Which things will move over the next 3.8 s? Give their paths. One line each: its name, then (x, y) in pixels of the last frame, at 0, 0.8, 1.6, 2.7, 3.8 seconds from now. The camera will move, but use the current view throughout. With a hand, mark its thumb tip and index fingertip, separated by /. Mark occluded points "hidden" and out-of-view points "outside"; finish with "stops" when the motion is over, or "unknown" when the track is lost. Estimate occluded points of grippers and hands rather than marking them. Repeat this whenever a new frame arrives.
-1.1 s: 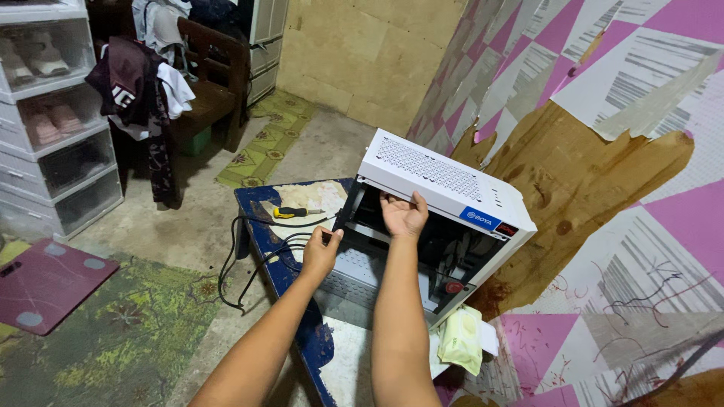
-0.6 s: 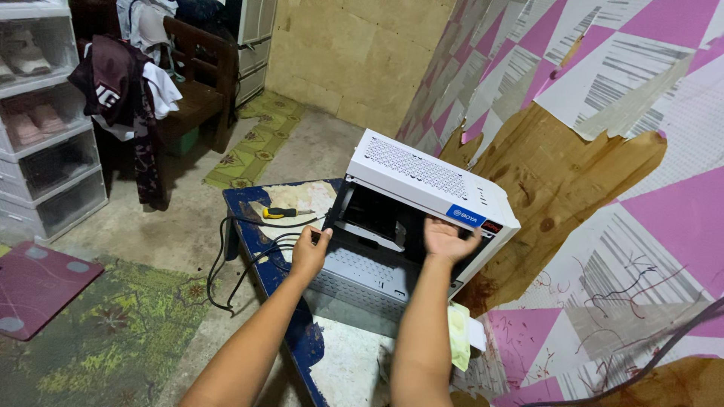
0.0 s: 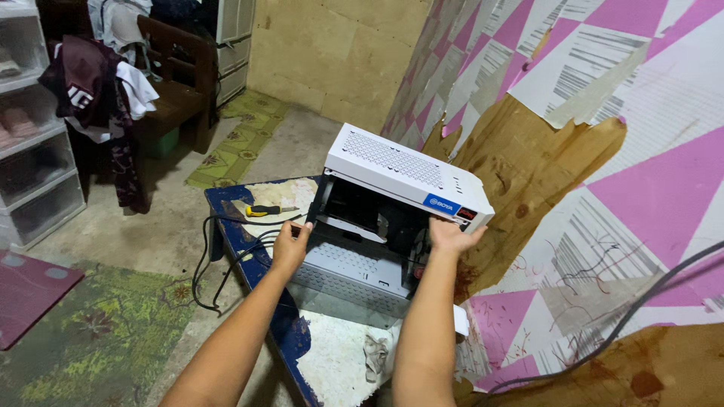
crumpled dirty white wipe: hidden (425, 227) (424, 218) (351, 346) hidden
left hand: (309, 225)/(301, 231) (309, 228)/(301, 234) (310, 227)/(301, 233) (310, 225)/(300, 231) (253, 242)/(253, 237)
right hand: (485, 226)/(468, 199) (435, 228)/(432, 217) (433, 218)/(429, 212) (355, 338)/(354, 333) (345, 252)/(367, 246)

